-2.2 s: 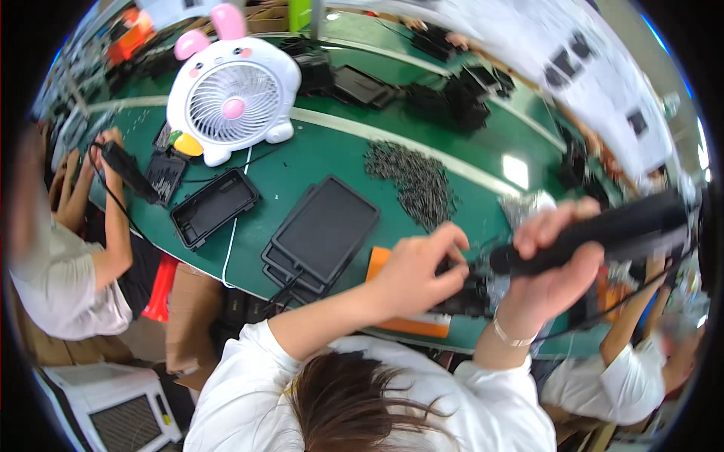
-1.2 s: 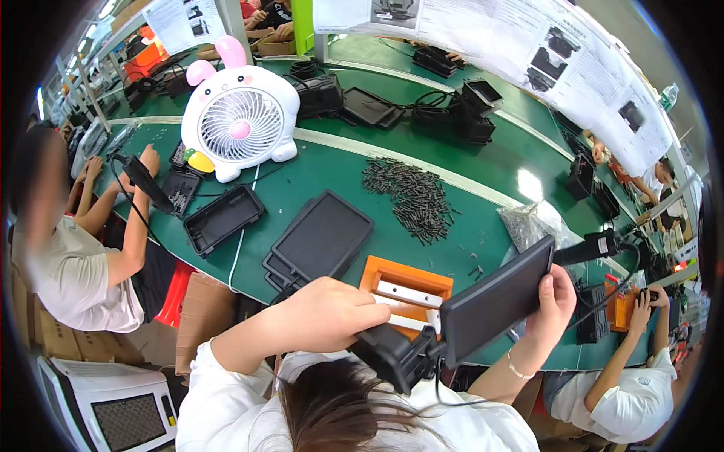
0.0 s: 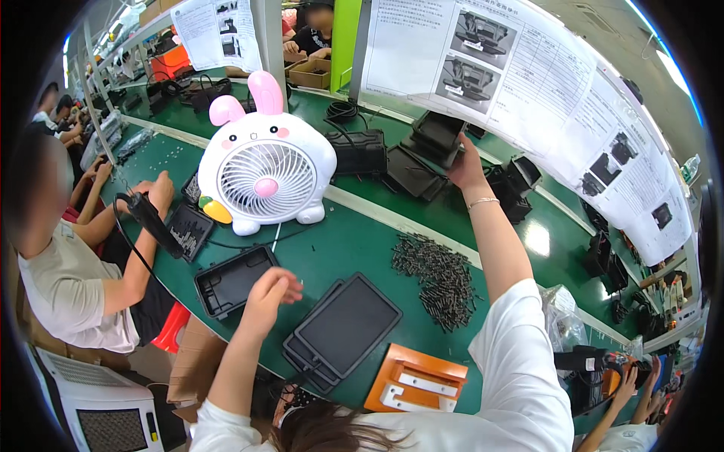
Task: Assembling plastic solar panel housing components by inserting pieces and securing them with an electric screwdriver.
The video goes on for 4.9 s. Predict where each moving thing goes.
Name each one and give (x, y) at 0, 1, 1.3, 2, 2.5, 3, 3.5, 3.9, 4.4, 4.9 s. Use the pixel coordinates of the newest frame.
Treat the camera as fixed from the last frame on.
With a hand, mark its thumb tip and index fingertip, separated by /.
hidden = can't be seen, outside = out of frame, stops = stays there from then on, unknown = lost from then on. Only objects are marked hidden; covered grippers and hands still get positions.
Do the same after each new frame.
assembled black solar panel and housing unit: (437, 138) (419, 140) stops
black solar panel with cable: (412, 171) (399, 183) (400, 185) (406, 178) (435, 168) (345, 337) (369, 340) (373, 338) (335, 337) (335, 337)
black solar panel with cable: (405, 184) (405, 184) (405, 184) (405, 184) (405, 184) (405, 184) (414, 210) (451, 214) (451, 280) (344, 319)
left hand: (284, 278)/(293, 279) (288, 308)/(290, 311) (291, 306)/(292, 308) (290, 302)/(292, 306) (291, 304)/(292, 307) (250, 316)/(278, 300) (318, 397)/(318, 355) (331, 389)/(339, 366) (301, 347)/(291, 334) (264, 340)/(270, 334)
right hand: (458, 135)/(447, 133) (384, 178)/(410, 164) (387, 182)/(407, 176) (411, 177)/(422, 160) (438, 153)/(449, 139) (344, 327)/(323, 315) (425, 215)/(443, 207) (471, 203)/(471, 206) (501, 252)/(492, 229) (340, 268)/(340, 252)

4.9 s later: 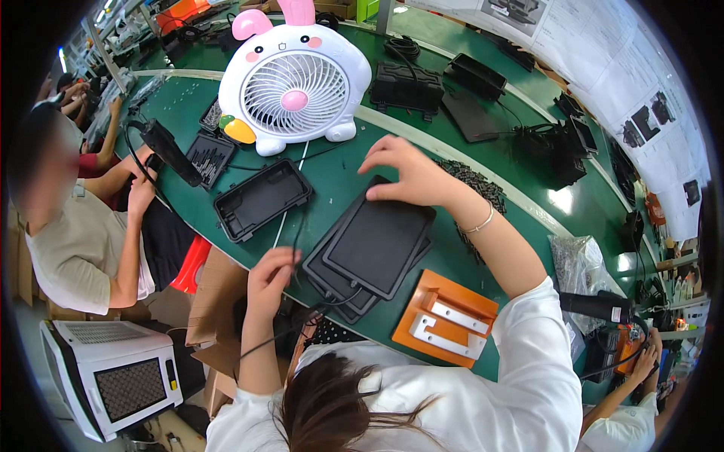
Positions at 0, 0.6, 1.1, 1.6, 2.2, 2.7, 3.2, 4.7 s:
black solar panel with cable: (472, 116) (474, 104) (452, 310) (505, 346) (481, 331) (478, 331) (480, 316) (495, 334)
black plastic housing shell: (262, 199) (262, 199) (262, 199) (262, 199) (264, 191) (351, 374) (492, 347) (495, 372)
left hand: (287, 267)/(294, 260) (267, 377)/(282, 373) (420, 261)/(398, 180) (473, 317)/(486, 305) (219, 226)/(230, 205) (337, 400)/(331, 356) (476, 413)/(493, 394) (477, 258)/(482, 250)
right hand: (374, 186)/(373, 169) (492, 98)/(492, 95) (473, 231)/(449, 222) (500, 325)/(507, 306) (444, 371)/(446, 345) (492, 437)/(561, 378) (489, 359)/(543, 332) (503, 369)/(526, 359)

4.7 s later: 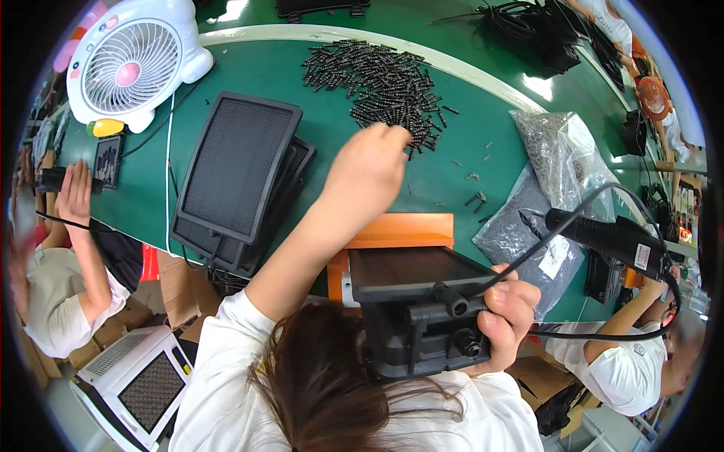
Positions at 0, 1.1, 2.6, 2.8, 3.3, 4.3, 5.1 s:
black electric screwdriver: (608, 240) (608, 240) (642, 404) (629, 417) outside (654, 410) (606, 351)
black solar panel with cable: (419, 271) hidden (443, 261) (440, 261) (442, 260) (449, 256) (480, 319)
black plastic housing shell: (424, 331) hidden (438, 302) (435, 304) (438, 305) (440, 289) (430, 383)
left hand: (396, 155)/(402, 142) (418, 320)/(439, 293) (439, 276)/(447, 234) (450, 278)/(450, 236) (445, 279)/(448, 237) (445, 253)/(447, 225) (404, 351)/(422, 355)
right hand: (439, 325)/(469, 317) (431, 296)/(463, 281) unknown

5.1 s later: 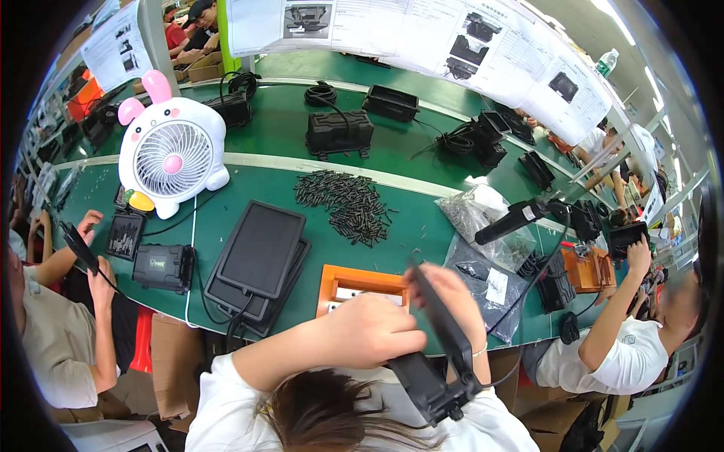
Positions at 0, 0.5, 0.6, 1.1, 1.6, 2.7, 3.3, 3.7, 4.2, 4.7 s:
black electric screwdriver: (512, 220) (512, 220) (512, 220) (522, 267) (491, 261) (458, 228) stops
black solar panel with cable: (261, 247) (261, 247) (261, 247) (261, 247) (261, 247) (261, 247) (261, 247) (261, 247) (254, 250) (401, 254)
black solar panel with cable: (439, 316) (400, 344) (357, 319) (346, 283) (349, 280) (431, 359) (348, 284) (354, 106) (315, 102) (315, 102)
black plastic housing shell: (424, 382) (385, 391) (351, 363) (345, 307) (347, 306) (412, 390) (365, 347) (351, 120) (326, 114) (326, 114)
left hand: (394, 349)/(406, 341) (367, 354)/(370, 340) (327, 339)/(329, 319) (371, 305)/(372, 298) (389, 300)/(377, 288) (425, 402)/(438, 395) (351, 341)/(360, 327) (222, 204)/(219, 180) (246, 313)/(240, 300) (179, 267)/(166, 257)
right hand: (424, 278)/(408, 282) (386, 279)/(381, 267) (489, 272)/(494, 267) (534, 257)/(555, 225) (494, 263)/(510, 221) (406, 303)/(374, 308) (359, 277)/(335, 248) (387, 115)/(362, 116) (291, 236)/(266, 205) (448, 259)/(457, 229)

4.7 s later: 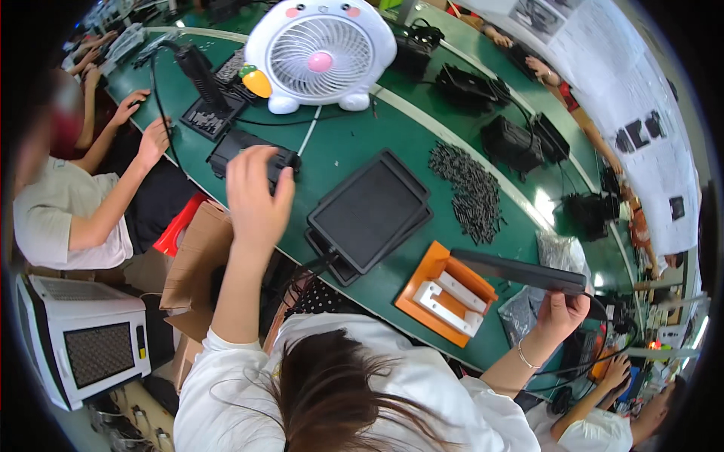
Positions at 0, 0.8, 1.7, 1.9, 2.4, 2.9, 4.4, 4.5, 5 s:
black electric screwdriver: (588, 284) (588, 284) (588, 284) (588, 284) (588, 284) (588, 284) (588, 284) (609, 300) (635, 306)
black solar panel with cable: (520, 272) (505, 281) (522, 278) (506, 269) (507, 287) (505, 289) (518, 287) (525, 288) (523, 290)
black plastic housing shell: (253, 160) (335, 249) (502, 310) (496, 296) (492, 317) (487, 323) (481, 304) (485, 303) (488, 307)
left hand: (285, 173)/(275, 155) (334, 231)/(354, 223) (509, 290)/(501, 274) (501, 268)/(507, 243) (482, 280)/(494, 276) (501, 306)/(494, 281) (516, 286)/(532, 280) (521, 283)/(537, 281) (513, 305)/(533, 285)
right hand: (551, 297)/(571, 277) (552, 294)/(543, 300) (582, 272)/(550, 263) (581, 312)/(560, 285) (487, 336)/(523, 301) (484, 345)/(517, 307) (560, 317)/(579, 317) (570, 306)/(589, 311) (639, 308)/(646, 308)

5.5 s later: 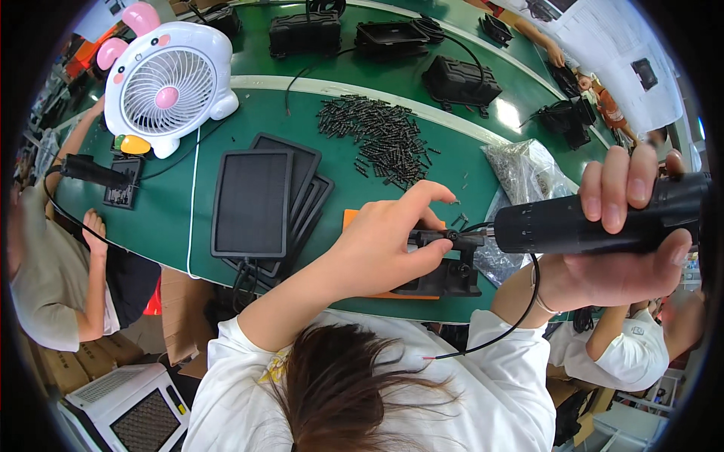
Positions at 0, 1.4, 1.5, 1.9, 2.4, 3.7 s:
black electric screwdriver: (600, 219) (604, 198) (606, 207) (582, 277) (567, 217) (567, 217)
black solar panel with cable: (436, 237) (438, 232) (442, 232) (426, 226) (464, 305) (346, 24)
black plastic housing shell: (436, 273) (444, 262) (441, 260) (422, 255) (438, 364) (346, 45)
left hand: (434, 250)/(445, 199) (444, 238)/(445, 204) (441, 233)/(440, 199) (381, 270)/(382, 239) (428, 346)/(445, 338) (196, 106)/(185, 95)
right hand: (680, 268)/(664, 143) (642, 179)/(633, 153) (640, 213)/(639, 163) (595, 268)/(606, 261) (441, 248)/(420, 259) (391, 25)/(394, 24)

